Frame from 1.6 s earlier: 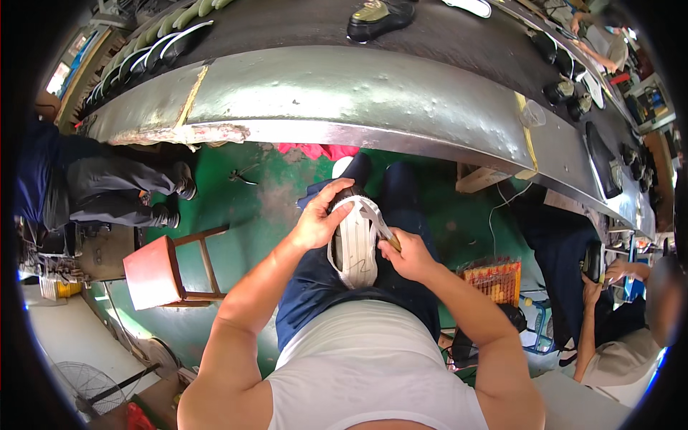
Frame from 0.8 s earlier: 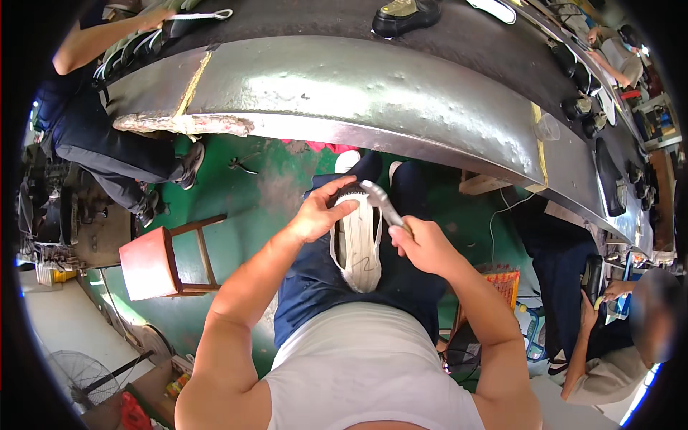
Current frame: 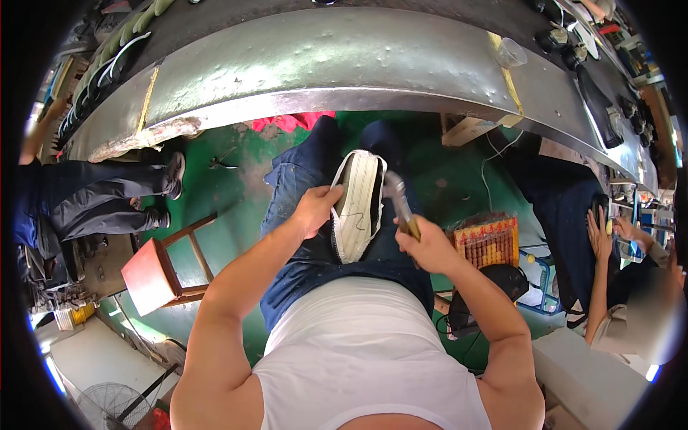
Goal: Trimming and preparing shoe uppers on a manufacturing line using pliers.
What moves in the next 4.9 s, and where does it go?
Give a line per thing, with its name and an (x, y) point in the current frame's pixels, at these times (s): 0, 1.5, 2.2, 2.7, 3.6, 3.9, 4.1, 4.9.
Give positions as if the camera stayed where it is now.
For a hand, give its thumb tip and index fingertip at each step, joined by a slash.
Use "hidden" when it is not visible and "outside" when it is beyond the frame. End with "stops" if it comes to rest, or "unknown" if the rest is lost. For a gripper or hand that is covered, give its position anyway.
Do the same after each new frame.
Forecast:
metal lasting pliers with yellowish handles: (403, 210) (373, 223) (379, 227) (380, 218) (382, 191) (381, 196) (387, 197) (383, 183)
black shoe on a last with white insole: (357, 204) (364, 200) stops
left hand: (344, 192)/(345, 194) (358, 240)/(351, 199) (361, 238)/(349, 196) (340, 196)/(356, 192) (364, 201)/(345, 179) (354, 200)/(339, 173) (359, 202)/(352, 170) (356, 220)/(335, 188)
right hand: (402, 225)/(402, 228) (395, 237)/(395, 230) (401, 245)/(398, 235) (404, 237)/(404, 229) (409, 204)/(406, 199) (391, 208)/(399, 200) (393, 216)/(403, 212) (388, 197)/(402, 200)

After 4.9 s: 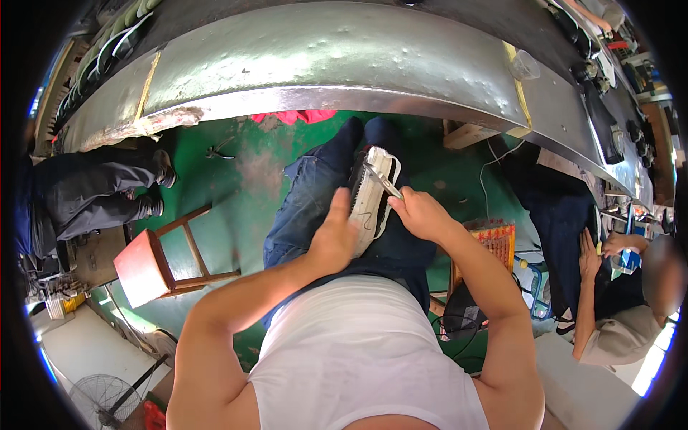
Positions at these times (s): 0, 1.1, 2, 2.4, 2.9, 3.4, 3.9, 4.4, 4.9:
metal lasting pliers with yellowish handles: (387, 185) (394, 203) (392, 217) (386, 214) (393, 201) (392, 176) (385, 189) (382, 241) (389, 247)
left hand: (358, 222)/(338, 188) (355, 240)/(341, 190) (349, 207)/(347, 209) (349, 197)/(351, 183) (365, 206)/(350, 170) (371, 204)/(376, 177) (370, 209)/(345, 171) (376, 205)/(357, 173) (361, 237)/(346, 198)
right hand: (391, 199)/(404, 203) (397, 225)/(403, 228) (403, 239)/(403, 228) (395, 231)/(402, 225) (390, 219)/(395, 225) (396, 186)/(402, 199) (388, 199)/(403, 208) (398, 259)/(404, 253) (398, 255)/(412, 257)

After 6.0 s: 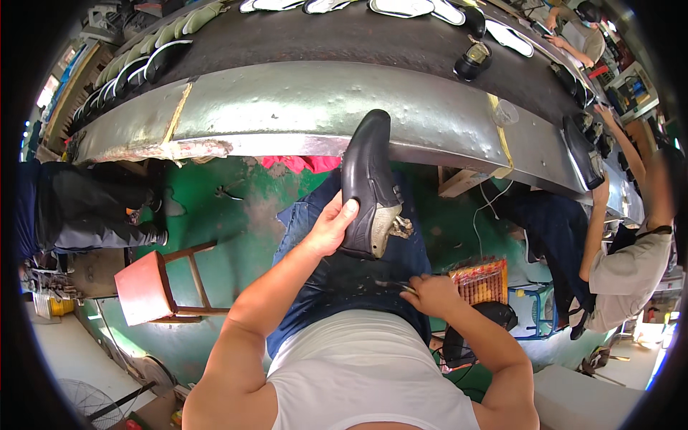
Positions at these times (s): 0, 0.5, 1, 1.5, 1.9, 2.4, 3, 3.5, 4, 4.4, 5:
metal lasting pliers with yellowish handles: (400, 286) (401, 285) (394, 286) (394, 286) (394, 286) (394, 286) (394, 286) (394, 286) (394, 267) (460, 137) (397, 21)
black shoe on a last with white insole: (370, 185) (358, 152) (408, 182) (367, 217) (364, 216) (358, 208) (348, 156) (501, 70) stops
black shoe on a last with white insole: (328, 4) (328, 4) (328, 4) (328, 4) (328, 4) (328, 4) (328, 4) (328, 4) (328, 4) (328, 4) (369, 3)
left hand: (352, 199)/(364, 185) (329, 142)/(372, 147) (392, 236)/(374, 167) (388, 221)/(369, 169) (386, 226)/(355, 169) (375, 210)/(347, 168) (334, 121)/(352, 112) (350, 98)/(351, 89) (339, 80)/(341, 78) (333, 51)/(332, 51) (359, 8)/(341, 12)
right hand: (403, 293)/(416, 286) (405, 297)/(418, 286) (437, 198)/(422, 168) (416, 202)/(385, 185) (396, 202)/(395, 194) (392, 199)/(394, 171) (426, 193)/(373, 191) (455, 73)/(458, 67) (420, 267)/(416, 248) (465, 127)/(452, 123) (395, 18)/(394, 21)

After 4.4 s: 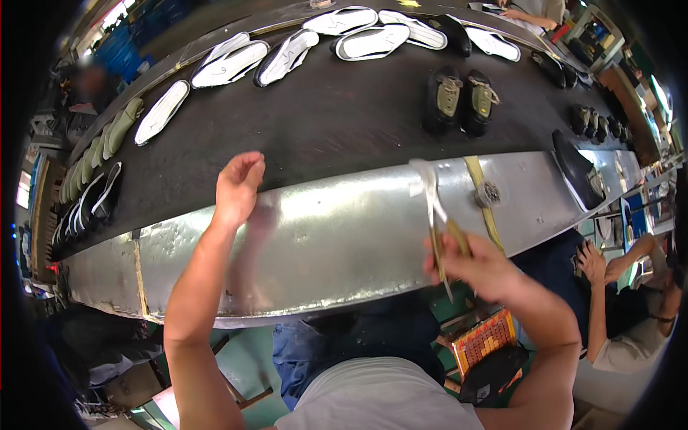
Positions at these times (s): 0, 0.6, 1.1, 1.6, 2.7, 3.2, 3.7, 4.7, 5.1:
metal lasting pliers with yellowish handles: (439, 217) (331, 64) (352, 35) (348, 40) (352, 36) (353, 34) (354, 60) (402, 369) (406, 342)
black shoe on a last with white insole: (286, 58) (290, 55) (140, 244) (169, 262) stops
black shoe on a last with white insole: (341, 20) (341, 20) (341, 20) (341, 21) (333, 21) (336, 21) (252, 69) (366, 388) (355, 400)
left hand: (260, 162)/(259, 157) (279, 65)/(262, 74) (122, 304)/(127, 294) (233, 307)/(204, 279) (238, 310)/(221, 287) (235, 309)/(218, 287) (247, 298)/(226, 273) (400, 354)/(378, 311) (347, 359)/(332, 325)
right hand: (442, 262)/(426, 244) (326, 66)/(325, 70) (348, 30)/(346, 31) (338, 27)/(347, 24) (343, 32)/(349, 29) (346, 31)/(351, 30) (349, 72)/(341, 76) (424, 397)/(414, 381) (410, 393)/(404, 385)

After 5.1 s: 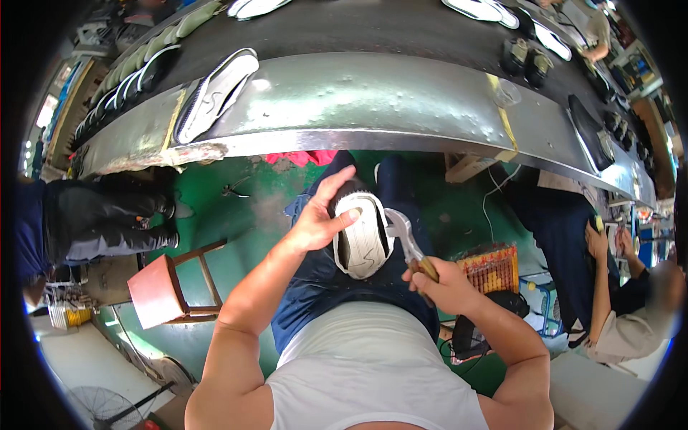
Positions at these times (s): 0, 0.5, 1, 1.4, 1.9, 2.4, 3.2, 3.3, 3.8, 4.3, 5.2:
metal lasting pliers with yellowish handles: (412, 247) (379, 230) (378, 219) (384, 229) (400, 227) (420, 223) (384, 255) (386, 256) (399, 223) (392, 206) (433, 243)
black shoe on a last with white insole: (360, 231) (349, 232) (350, 230) (351, 230) (371, 226) (386, 228) (378, 220) (378, 220) (379, 220) (375, 224) (376, 212)
left hand: (356, 215)/(350, 171) (343, 206)/(342, 179) (341, 204)/(346, 178) (342, 195)/(342, 178) (352, 239)/(347, 218) (377, 261)/(359, 220) (344, 220)/(350, 218) (344, 220)/(349, 219) (367, 234)/(368, 209) (373, 240)/(376, 211) (393, 197)/(388, 167)
right hand: (414, 278)/(407, 272) (384, 253)/(376, 254) (385, 231)/(386, 219) (399, 256)/(397, 249) (384, 237)/(389, 235) (408, 242)/(408, 236) (396, 266)/(399, 259) (401, 269)/(400, 254) (412, 240)/(412, 222) (396, 219)/(408, 220) (423, 260)/(422, 254)

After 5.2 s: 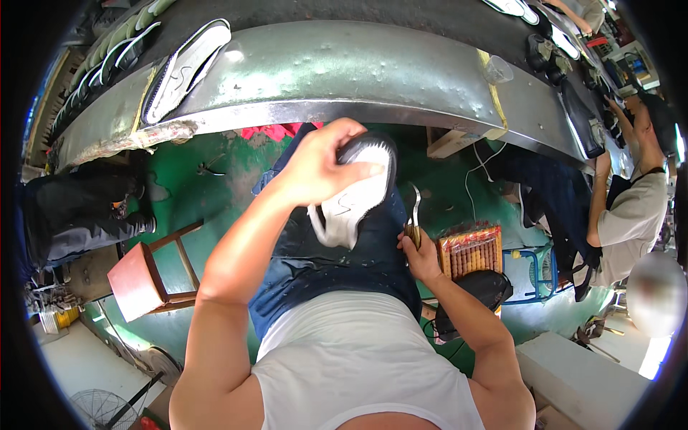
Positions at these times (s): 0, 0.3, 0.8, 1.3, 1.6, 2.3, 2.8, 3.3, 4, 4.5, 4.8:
metal lasting pliers with yellowish handles: (415, 220) (388, 225) (367, 215) (373, 213) (369, 218) (365, 197) (381, 237) (358, 248) (380, 234) (387, 228) (391, 224)
black shoe on a last with white insole: (355, 189) (346, 216) (350, 218) (350, 214) (352, 216) (354, 217) (348, 215) (347, 214) (350, 215) outside outside
left hand: (373, 173)/(368, 140) (336, 222)/(332, 198) (328, 203)/(343, 198) (347, 206)/(336, 183) (346, 211)/(345, 180) (349, 213)/(331, 182) (351, 210)/(341, 188) (350, 209)/(346, 188) (343, 241)/(330, 207) outside (280, 10)/outside
right hand: (404, 238)/(404, 232) (398, 249)/(395, 235) (385, 237)/(395, 231) (381, 226)/(386, 220) (368, 235)/(368, 238) (374, 211)/(379, 220) (393, 258)/(396, 254) (377, 258)/(377, 249) (384, 250)/(385, 251) (392, 235)/(385, 245) (396, 231)/(386, 243)

